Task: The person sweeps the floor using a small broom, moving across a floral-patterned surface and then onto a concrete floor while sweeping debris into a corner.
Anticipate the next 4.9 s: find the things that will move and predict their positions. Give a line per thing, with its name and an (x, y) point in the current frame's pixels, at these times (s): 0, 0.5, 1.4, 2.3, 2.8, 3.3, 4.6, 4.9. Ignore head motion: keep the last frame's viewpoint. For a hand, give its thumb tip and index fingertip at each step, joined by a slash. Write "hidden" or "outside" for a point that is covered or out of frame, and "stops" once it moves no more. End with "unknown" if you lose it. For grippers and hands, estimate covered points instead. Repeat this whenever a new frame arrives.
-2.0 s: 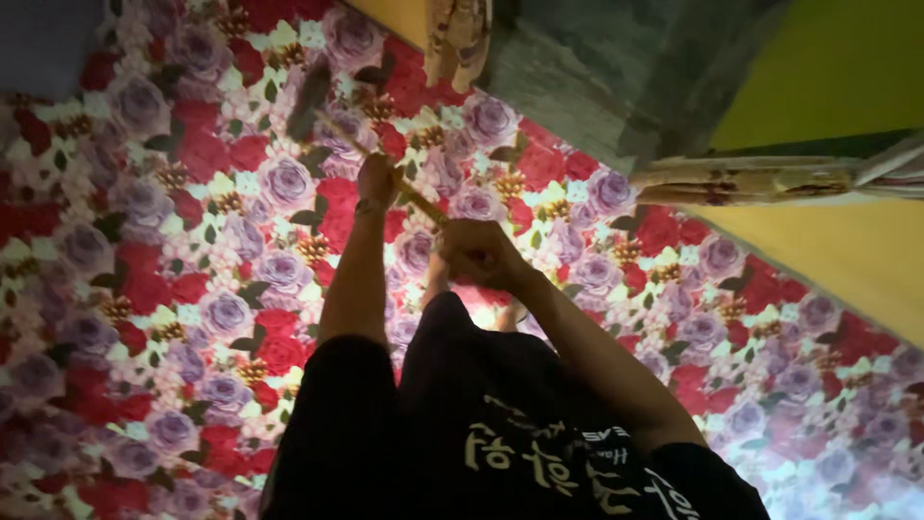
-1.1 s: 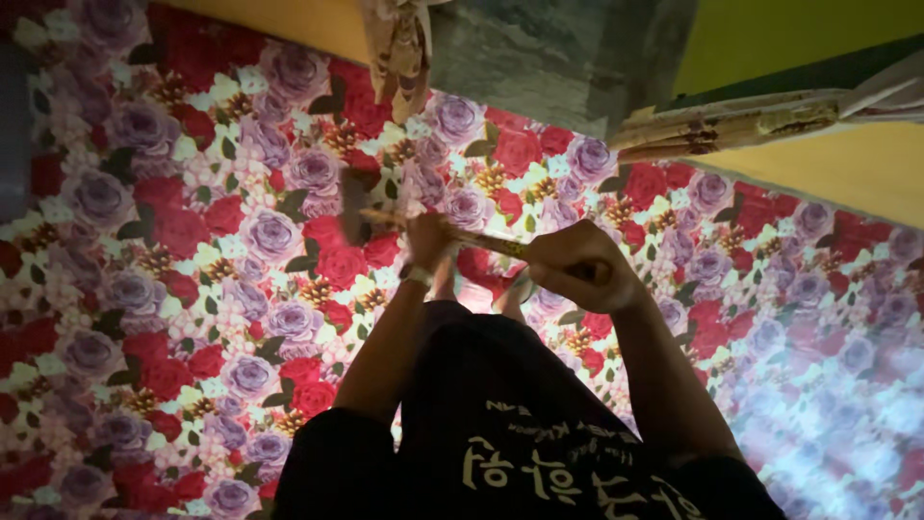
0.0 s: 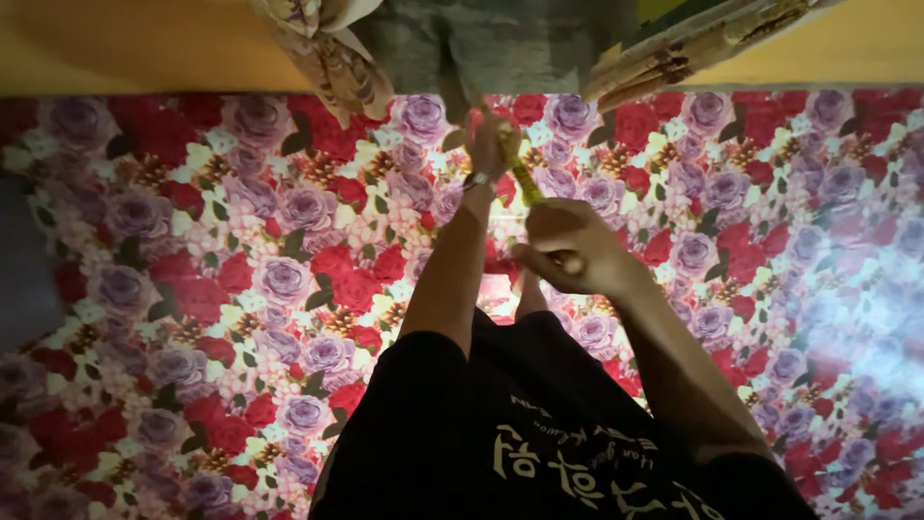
broom with yellow handle and dark bristles: (498, 142) (518, 224) (537, 209) (568, 151) outside outside outside outside
left hand: (499, 124)/(498, 133) (557, 233)/(547, 232) (533, 221)/(527, 214) (568, 171)/(553, 173) outside (685, 59)/(667, 54) outside outside
right hand: (518, 255)/(548, 265) (649, 301)/(668, 293) (580, 297)/(615, 314) (636, 165)/(666, 188) outside/(854, 10) unknown

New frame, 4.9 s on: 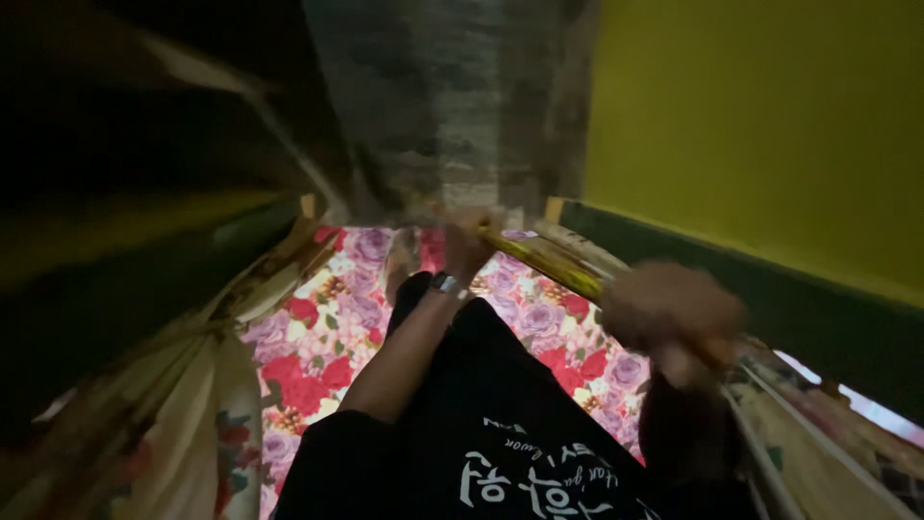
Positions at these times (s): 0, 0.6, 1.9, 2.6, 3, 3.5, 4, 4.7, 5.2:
broom with yellow handle and dark bristles: (476, 231) outside outside (544, 101) (531, 2) (809, 84) outside outside outside
left hand: (500, 217)/(487, 228) (389, 4)/(373, 18) (369, 7)/(359, 20) (523, 171)/(535, 159) (496, 72)/(502, 71) (704, 158)/(717, 146) outside outside outside
right hand: (654, 351)/(664, 347) (219, 116)/(289, 121) outside (698, 56)/(684, 94) (588, 96)/(593, 126) outside outside outside outside

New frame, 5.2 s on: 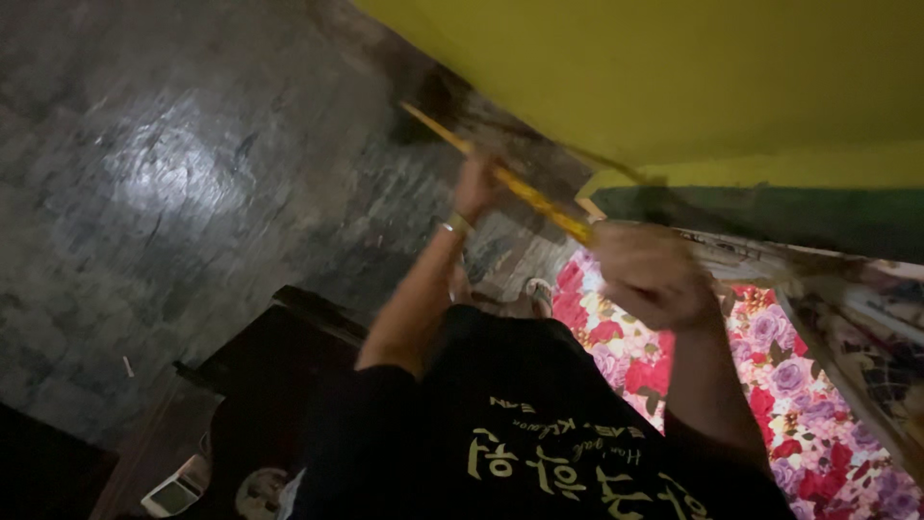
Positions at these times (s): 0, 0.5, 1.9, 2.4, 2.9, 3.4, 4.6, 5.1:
broom with yellow handle and dark bristles: (476, 156) (488, 245) (536, 207) (517, 235) (498, 194) (469, 229) (165, 342) (250, 427)
left hand: (504, 184)/(502, 167) (497, 240)/(497, 232) (543, 209)/(539, 196) (509, 222)/(508, 212) (512, 194)/(516, 180) (484, 223)/(481, 213) (230, 264)/(231, 271) (311, 338)/(304, 337)
right hand: (599, 285)/(627, 297) (536, 338)/(557, 335) (669, 308)/(684, 326) (558, 305)/(576, 311) (622, 295)/(653, 311) (500, 299)/(524, 303) (169, 489)/(191, 457) outside

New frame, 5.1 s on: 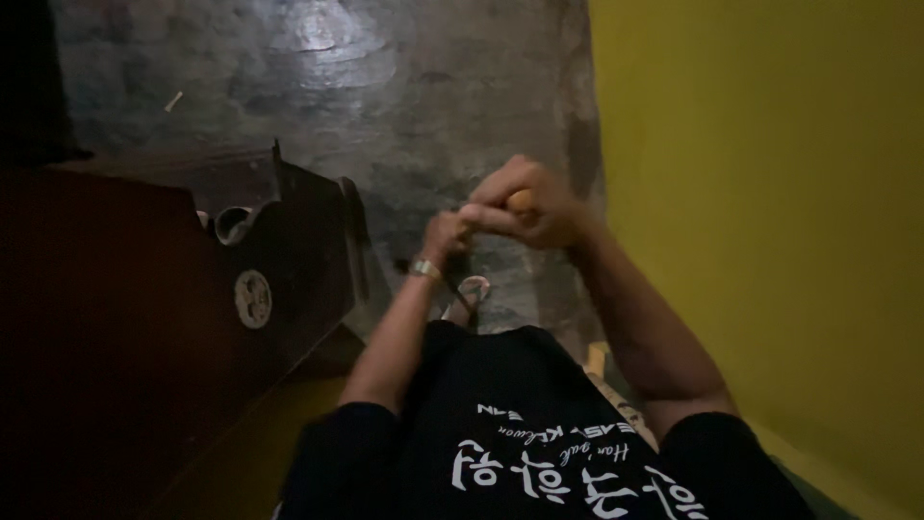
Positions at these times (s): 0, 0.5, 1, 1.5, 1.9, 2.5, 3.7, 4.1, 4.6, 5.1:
broom with yellow handle and dark bristles: (459, 238) (423, 171) (376, 237) (375, 209) (398, 207) (440, 198) (558, 188) (663, 171) (798, 309) (827, 349)
left hand: (473, 232)/(467, 227) (457, 161)/(446, 170) (404, 230)/(394, 208) (407, 185)/(403, 179) (422, 196)/(415, 188) (458, 192)/(453, 186) (562, 197)/(553, 195) (639, 196)/(640, 185) (749, 292)/(751, 275) (764, 347)/(765, 331)
right hand: (462, 221)/(482, 230) (427, 257)/(470, 250) (348, 229)/(383, 241) (369, 245)/(410, 260) (386, 195)/(404, 215) (467, 159)/(500, 192) (606, 199)/(627, 214) (845, 268)/(815, 305) outside outside

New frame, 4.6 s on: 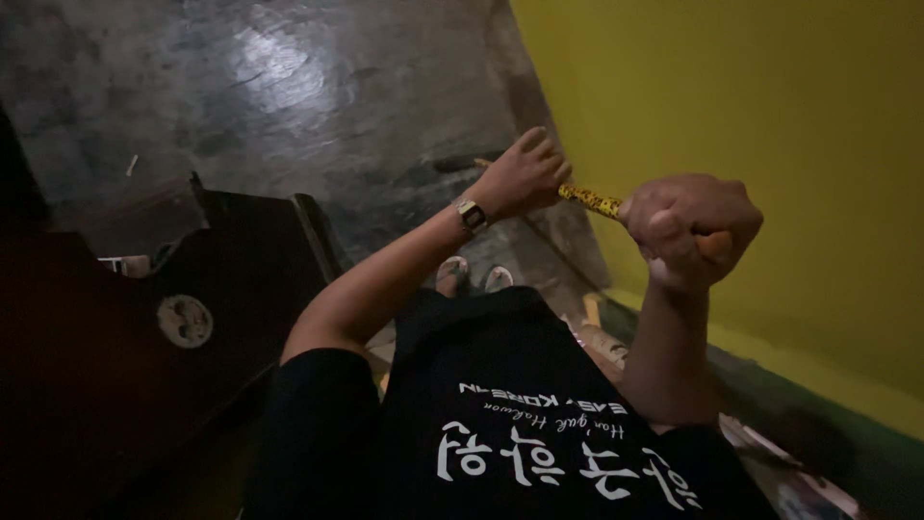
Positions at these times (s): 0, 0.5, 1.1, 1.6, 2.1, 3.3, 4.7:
broom with yellow handle and dark bristles: (549, 186) (649, 225) (611, 186) (637, 110) outside outside outside
left hand: (561, 188)/(556, 170) (637, 244)/(636, 228) (592, 203)/(598, 199) (629, 164)/(631, 153) (531, 54)/(533, 49) outside outside
right hand: (677, 217)/(660, 247) (833, 269)/(806, 297) (673, 215)/(698, 235) (794, 109)/(774, 129) outside outside outside

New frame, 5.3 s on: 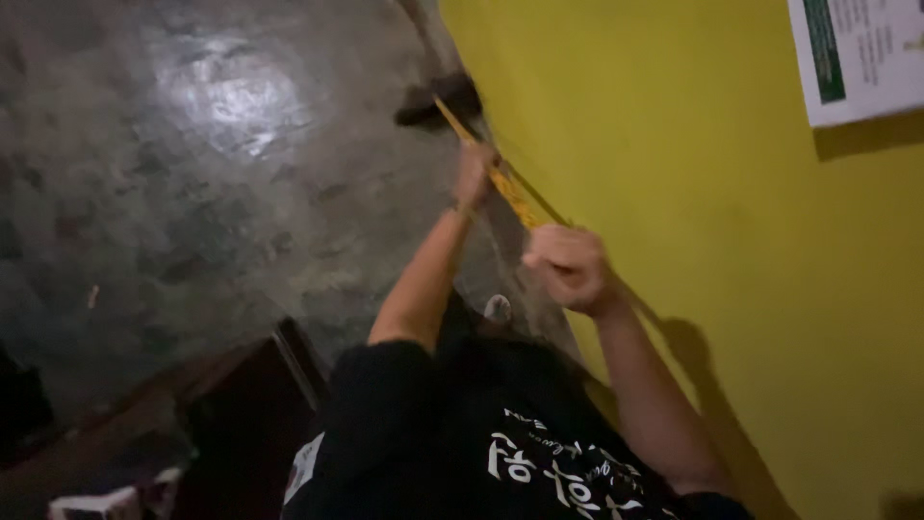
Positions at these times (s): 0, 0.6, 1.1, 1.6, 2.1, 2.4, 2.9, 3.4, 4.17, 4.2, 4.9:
broom with yellow handle and dark bristles: (479, 153) (427, 128) (437, 158) (326, 177) (378, 182) (405, 190) (380, 99) (438, 126) (484, 158) (485, 167) (422, 73)
left hand: (500, 165)/(498, 164) (461, 152)/(462, 145) (482, 173)/(479, 168) (380, 185)/(376, 181) (435, 190)/(435, 182) (452, 199)/(443, 198) (431, 136)/(430, 127) (470, 164)/(473, 153) (513, 188)/(511, 172) (514, 196)/(513, 180) (457, 102)/(456, 98)
right hand: (528, 256)/(555, 277) (411, 158)/(446, 175) (457, 209)/(505, 241) (303, 249)/(343, 256) (375, 232)/(426, 259) (336, 193)/(357, 204) (417, 167)/(435, 180) (408, 107)/(446, 137) (492, 115)/(530, 157) (482, 113)/(519, 153) (457, 142)/(490, 168)

